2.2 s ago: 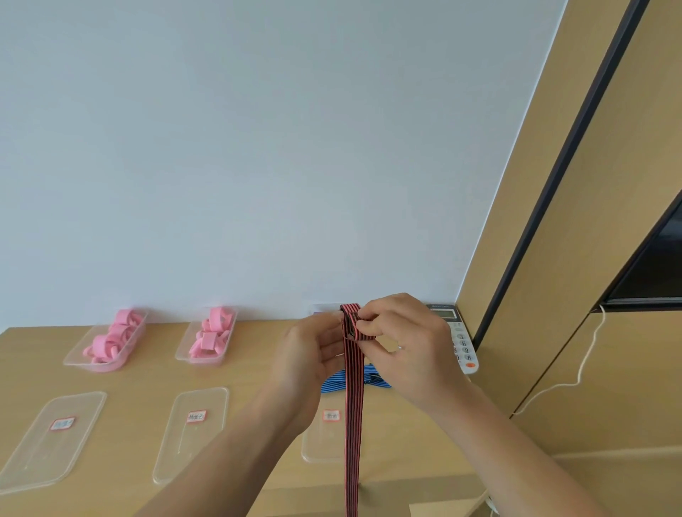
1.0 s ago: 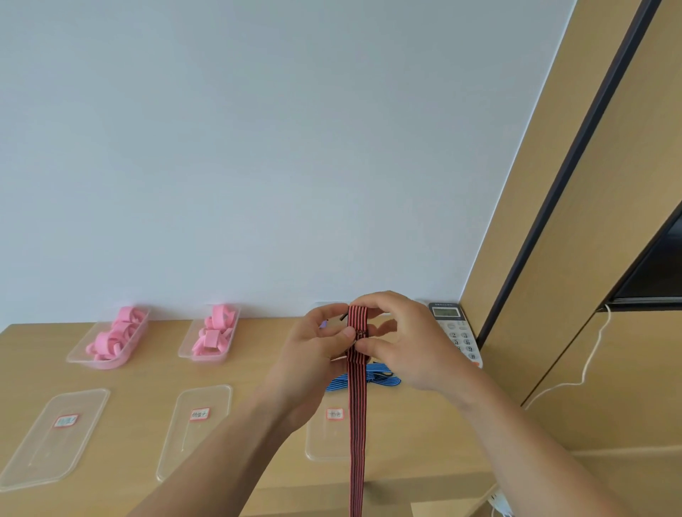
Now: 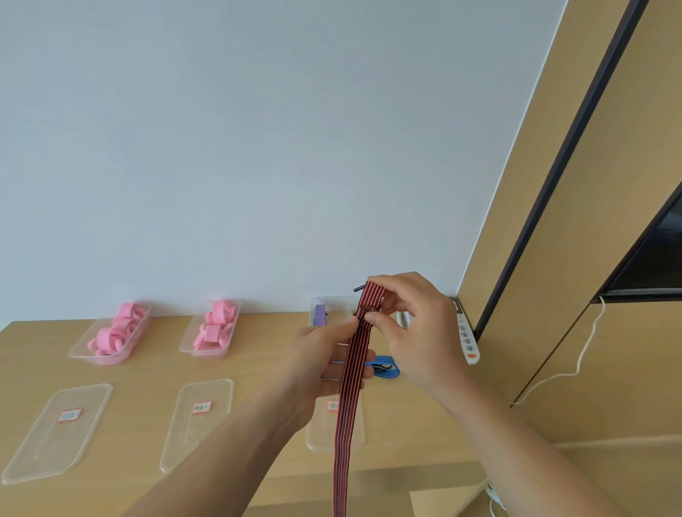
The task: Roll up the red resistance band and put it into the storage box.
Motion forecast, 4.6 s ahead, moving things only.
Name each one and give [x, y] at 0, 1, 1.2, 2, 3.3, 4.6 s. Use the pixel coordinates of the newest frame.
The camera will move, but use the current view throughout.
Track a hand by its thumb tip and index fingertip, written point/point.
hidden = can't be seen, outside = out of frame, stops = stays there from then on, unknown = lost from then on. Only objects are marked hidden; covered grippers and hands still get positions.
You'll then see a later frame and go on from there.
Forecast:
red and black striped resistance band: [360, 341] [347, 351] [347, 350] [360, 339] [347, 348] [354, 352]
left hand: [356, 322]/[366, 341] [342, 314]/[358, 321] [346, 318]/[362, 320] [352, 313]/[373, 339] [347, 314]/[358, 312] [342, 326]/[365, 332]
right hand: [369, 313]/[367, 282] [354, 330]/[350, 310] [347, 336]/[344, 299] [368, 313]/[368, 286] [350, 332]/[344, 299] [363, 323]/[356, 301]

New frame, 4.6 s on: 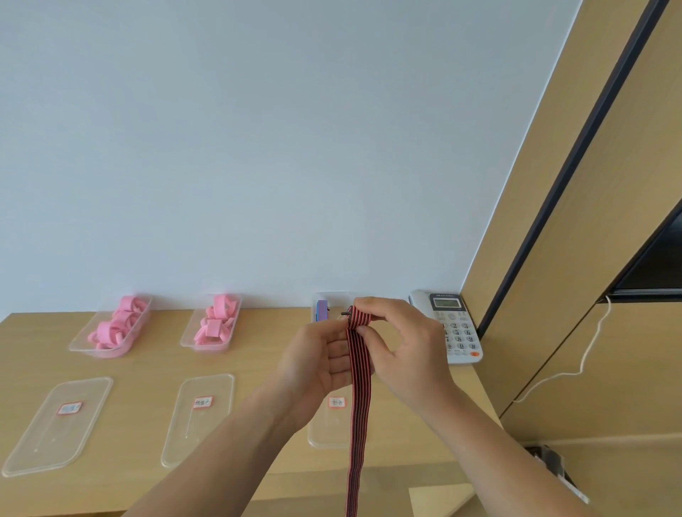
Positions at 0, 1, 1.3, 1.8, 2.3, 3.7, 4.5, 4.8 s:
red and black striped resistance band: [359, 352] [347, 348] [353, 345] [357, 339] [360, 338] [350, 346] [364, 341] [364, 340]
left hand: [347, 325]/[370, 332] [348, 321]/[361, 318] [360, 320]/[358, 312] [353, 302]/[376, 323] [356, 296]/[375, 333] [352, 307]/[361, 305] [359, 304]/[378, 331] [361, 302]/[375, 339]
right hand: [368, 322]/[362, 301] [342, 356]/[352, 289] [348, 355]/[350, 303] [361, 337]/[354, 307] [362, 324]/[361, 300] [349, 335]/[353, 300] [369, 327]/[369, 293] [369, 326]/[369, 290]

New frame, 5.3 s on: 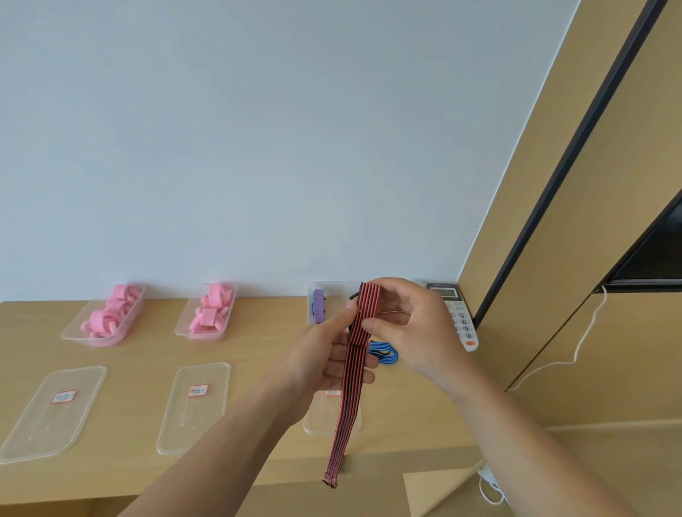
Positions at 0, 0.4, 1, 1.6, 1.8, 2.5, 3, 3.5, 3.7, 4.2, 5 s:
red and black striped resistance band: [359, 335] [361, 342] [362, 336] [349, 351] [346, 349] [356, 340] [367, 326] [365, 323] [355, 325] [343, 337] [354, 337]
left hand: [359, 301]/[369, 343] [358, 308]/[372, 352] [355, 289]/[378, 331] [347, 317]/[360, 324] [346, 315]/[360, 316] [355, 284]/[384, 305] [359, 304]/[382, 339] [358, 290]/[385, 326] [350, 289]/[373, 315] [345, 300]/[355, 303] [356, 307]/[370, 315]
right hand: [365, 323]/[363, 290] [366, 331]/[364, 299] [367, 326]/[367, 295] [368, 351]/[352, 329] [359, 342]/[351, 329] [358, 336]/[358, 289] [372, 311]/[376, 266] [376, 312]/[383, 277] [373, 313]/[373, 296] [354, 346]/[356, 342] [357, 341]/[355, 297]

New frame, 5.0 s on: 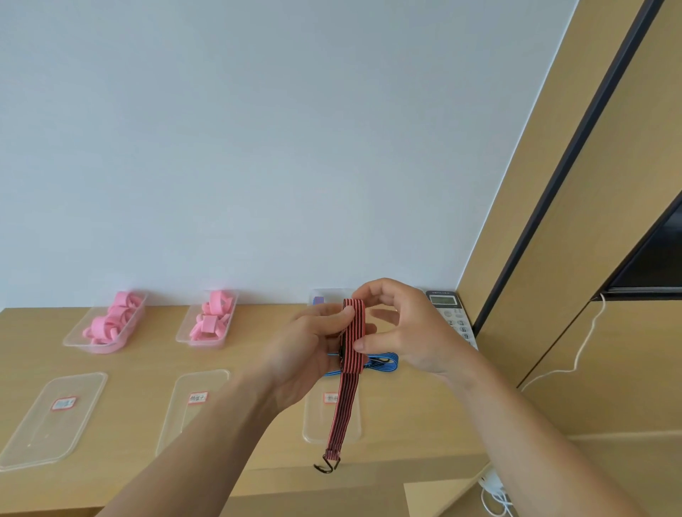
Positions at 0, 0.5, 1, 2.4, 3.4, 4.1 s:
red and black striped resistance band: [353, 343] [358, 328] [353, 333] [357, 342] [344, 337] [338, 337]
left hand: [355, 313]/[369, 321] [354, 301]/[374, 328] [342, 299]/[368, 338] [367, 320]/[374, 344] [341, 298]/[362, 331] [346, 314]/[349, 310]
right hand: [356, 347]/[354, 304] [363, 323]/[361, 275] [366, 322]/[363, 299] [365, 331]/[360, 299] [357, 335]/[355, 307] [348, 359]/[347, 351]

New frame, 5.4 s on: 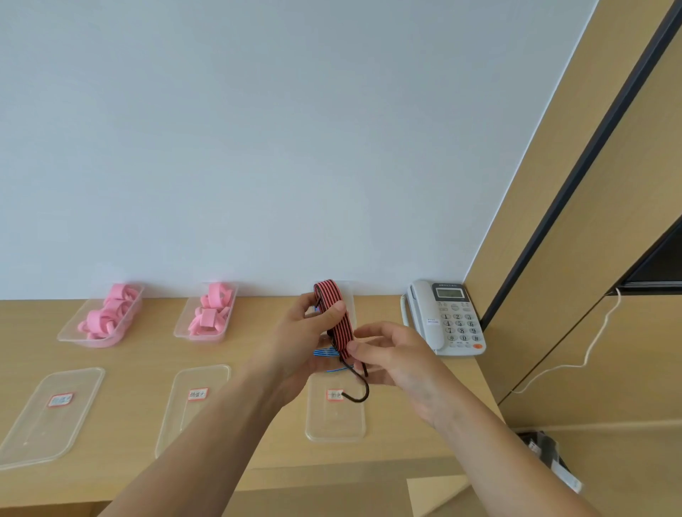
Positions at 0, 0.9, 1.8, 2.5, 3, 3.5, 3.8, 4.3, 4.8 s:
red and black striped resistance band: [336, 320] [294, 322] [298, 337] [334, 294] [336, 296] [332, 296] [337, 294] [336, 294] [339, 308]
blue striped resistance band: [328, 355] [328, 355] [328, 355] [328, 355] [328, 355] [328, 355] [328, 355] [328, 355] [333, 307]
left hand: [344, 305]/[343, 299] [290, 310]/[294, 310] [297, 321]/[306, 315] [317, 307]/[310, 295] [317, 317]/[314, 301] [313, 321]/[314, 301] [312, 321]/[314, 301] [316, 317]/[313, 301] [325, 365]/[312, 343]
right hand: [346, 346]/[351, 336] [329, 353]/[315, 342] [293, 334]/[295, 321] [332, 297]/[333, 292] [337, 299]/[336, 298] [333, 300]/[332, 287] [334, 308]/[333, 305] [332, 307]/[334, 303] [354, 367]/[360, 348]

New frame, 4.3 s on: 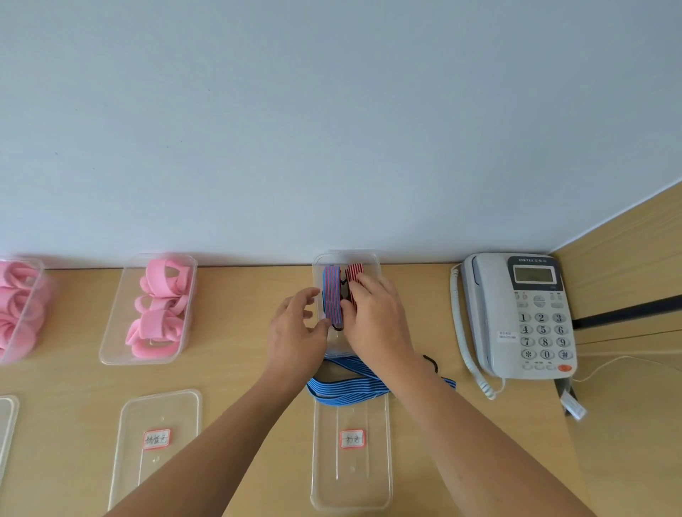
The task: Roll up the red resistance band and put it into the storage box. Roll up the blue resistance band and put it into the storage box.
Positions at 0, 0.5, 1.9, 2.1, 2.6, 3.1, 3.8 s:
red and black striped resistance band: [354, 275] [358, 299] stops
blue striped resistance band: [357, 386] [355, 379] outside outside outside outside outside
left hand: [323, 318]/[317, 288] [336, 398]/[317, 355] outside/[250, 513] outside outside outside unknown
right hand: [347, 304]/[351, 296] [380, 398]/[388, 362] outside outside outside outside outside

